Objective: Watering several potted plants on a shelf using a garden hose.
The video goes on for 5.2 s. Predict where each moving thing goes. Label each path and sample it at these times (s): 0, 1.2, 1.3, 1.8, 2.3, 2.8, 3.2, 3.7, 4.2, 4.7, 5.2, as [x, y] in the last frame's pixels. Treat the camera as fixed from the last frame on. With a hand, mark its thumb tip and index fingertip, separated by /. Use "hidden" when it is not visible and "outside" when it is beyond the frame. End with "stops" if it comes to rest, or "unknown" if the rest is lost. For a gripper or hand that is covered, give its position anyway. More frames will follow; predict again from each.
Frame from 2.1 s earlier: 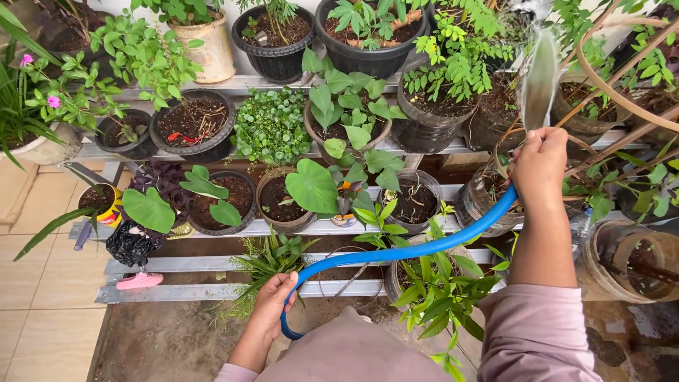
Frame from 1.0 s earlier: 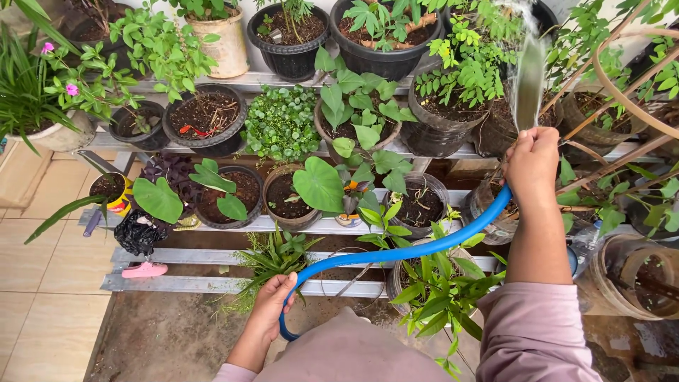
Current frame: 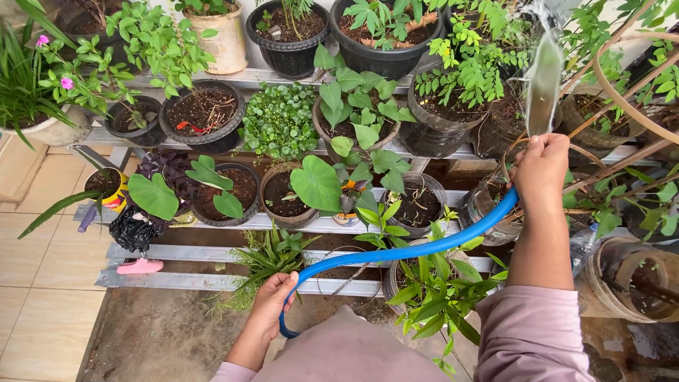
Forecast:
blue garden hose: [398, 254] [404, 259] [403, 260] [397, 266] [384, 284] [372, 292] [367, 290] [356, 282] [356, 273] [364, 277] [369, 279]
left hand: [295, 275]/[293, 285] [300, 279]/[298, 288] [300, 279]/[298, 289] [294, 283]/[293, 293] [278, 289]/[279, 300] [269, 294]/[271, 304] [265, 294]/[268, 304] [255, 298]/[262, 306] [256, 298]/[260, 309] [262, 295]/[265, 305] [266, 295]/[269, 306]
right hand: [533, 135]/[537, 141] [545, 147]/[548, 153] [547, 145]/[550, 151] [528, 151]/[532, 157] [487, 156]/[491, 160] [461, 156]/[466, 161] [453, 152]/[458, 157] [434, 139]/[440, 143] [448, 137]/[453, 140] [468, 156]/[472, 160] [474, 157]/[479, 160]

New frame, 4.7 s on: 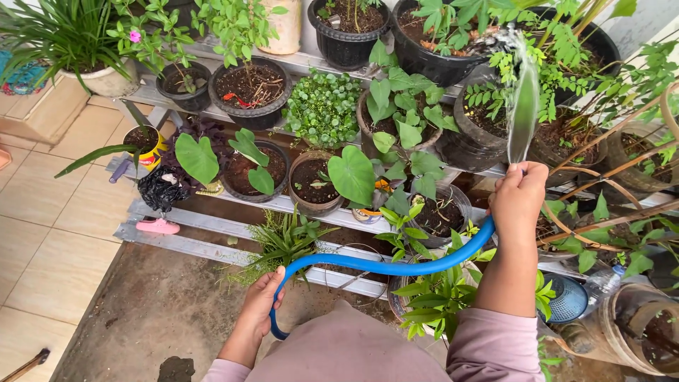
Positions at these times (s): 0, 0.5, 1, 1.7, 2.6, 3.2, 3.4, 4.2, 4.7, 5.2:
blue garden hose: [386, 268] [391, 271] [389, 270] [381, 268] [389, 271] [416, 262] [425, 255] [427, 242] [447, 242] [451, 237]
left hand: [281, 270]/[282, 281] [285, 271]/[286, 282] [282, 274]/[284, 286] [275, 279]/[278, 288] [281, 275]/[283, 286] [308, 263]/[307, 276] [318, 262]/[316, 275] [322, 264]/[320, 277] [328, 266]/[327, 278] [323, 266]/[323, 278]
right hand: [512, 164]/[516, 169] [518, 166]/[523, 171] [509, 157]/[514, 160] [495, 144]/[499, 148] [510, 162]/[514, 167] [568, 169]/[571, 175] [583, 159]/[589, 163] [539, 168]/[535, 172] [572, 154]/[568, 152] [586, 155]/[580, 152]

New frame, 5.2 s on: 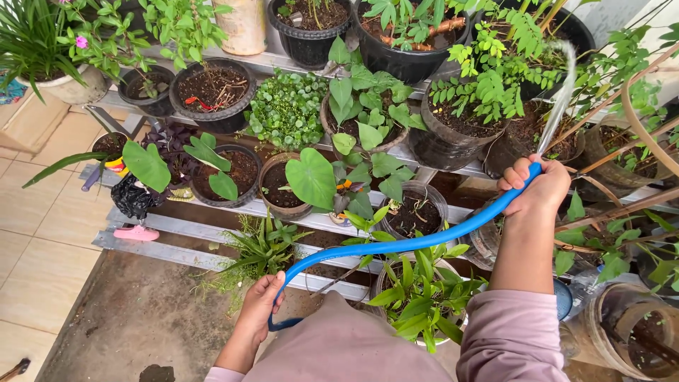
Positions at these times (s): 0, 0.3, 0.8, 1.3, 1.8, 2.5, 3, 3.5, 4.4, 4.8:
blue garden hose: [407, 245] [398, 250] [390, 259] [389, 256] [401, 255] [390, 259] [364, 258] [349, 260] [344, 249] [357, 245]
left hand: [281, 275]/[282, 288] [277, 272]/[278, 286] [269, 272]/[273, 284] [269, 274]/[273, 286] [277, 275]/[279, 287] [271, 271]/[274, 283] [254, 258]/[256, 271] [245, 257]/[246, 270] [241, 250]/[244, 264] [249, 253]/[249, 268]
right hand: [541, 160]/[535, 158] [528, 177]/[521, 176] [507, 187]/[501, 183] [508, 178]/[502, 175] [530, 188]/[525, 187] [517, 194]/[512, 191] [498, 206]/[492, 205] [482, 212]/[476, 209] [467, 189]/[462, 185] [483, 181]/[476, 179]

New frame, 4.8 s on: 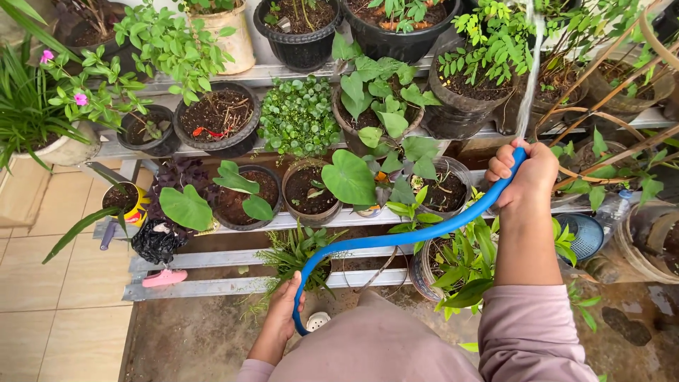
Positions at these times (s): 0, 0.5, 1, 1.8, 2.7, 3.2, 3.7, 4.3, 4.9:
blue garden hose: [410, 238] [386, 203] [373, 240] [347, 268] [330, 302] stops
left hand: [297, 274]/[301, 287] [311, 280]/[314, 293] [290, 297]/[296, 308] [268, 300]/[277, 311] [255, 304]/[267, 313] stops
right hand: [524, 144]/[517, 144] [504, 139]/[494, 142] [453, 140]/[448, 147] [423, 181]/[420, 186] [368, 189]/[368, 196] [368, 194]/[368, 203] [370, 196]/[369, 205] [370, 190]/[370, 199] [371, 190]/[371, 200]

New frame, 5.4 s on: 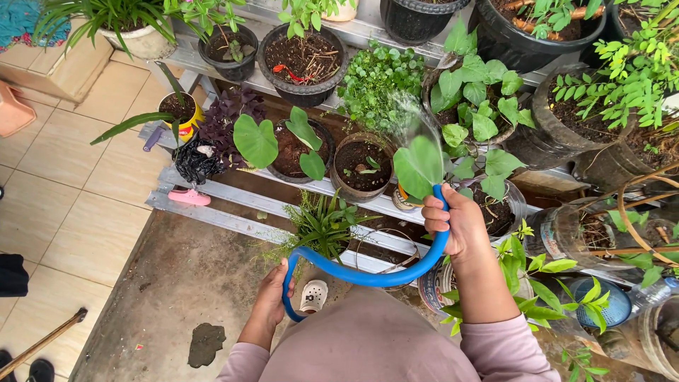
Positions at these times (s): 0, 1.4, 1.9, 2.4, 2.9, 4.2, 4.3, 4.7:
blue garden hose: [363, 279] [356, 279] [348, 301] [349, 302] [348, 302] [328, 277] [324, 272] [315, 268]
left hand: [284, 259]/[292, 271] [278, 261]/[287, 270] [278, 263]/[288, 272] [277, 266]/[286, 276] [272, 271]/[283, 279] [253, 266]/[265, 277] [250, 262]/[261, 272] [243, 252]/[252, 263]
right hand: [446, 183]/[442, 193] [427, 190]/[424, 201] [404, 178]/[400, 184] [401, 186]/[399, 191] [392, 185]/[391, 191] [367, 163]/[365, 174] [365, 160]/[364, 172] [375, 158]/[370, 171]

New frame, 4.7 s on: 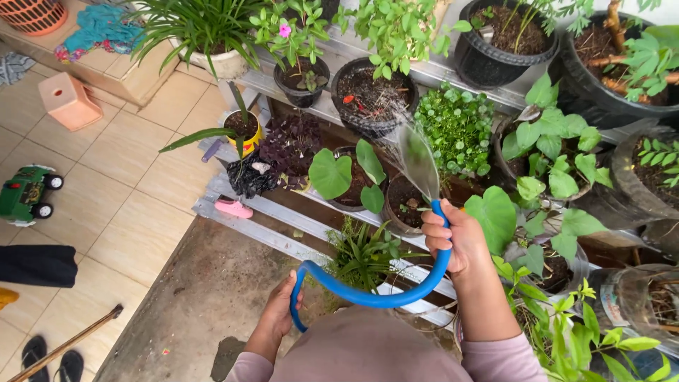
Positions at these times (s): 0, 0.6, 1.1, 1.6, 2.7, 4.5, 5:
blue garden hose: [369, 300] [380, 305] [395, 314] [363, 257] [323, 236] [352, 190] [353, 202]
left hand: [292, 272]/[299, 284] [300, 271]/[304, 284] [306, 277]/[309, 290] [294, 224]/[298, 238] [286, 192]/[289, 205] unknown
right hand: [445, 199]/[440, 211] [457, 207]/[453, 221] [467, 205]/[463, 218] [439, 172]/[437, 188] [406, 172]/[396, 178] [470, 142]/[463, 139] [475, 143]/[465, 141]

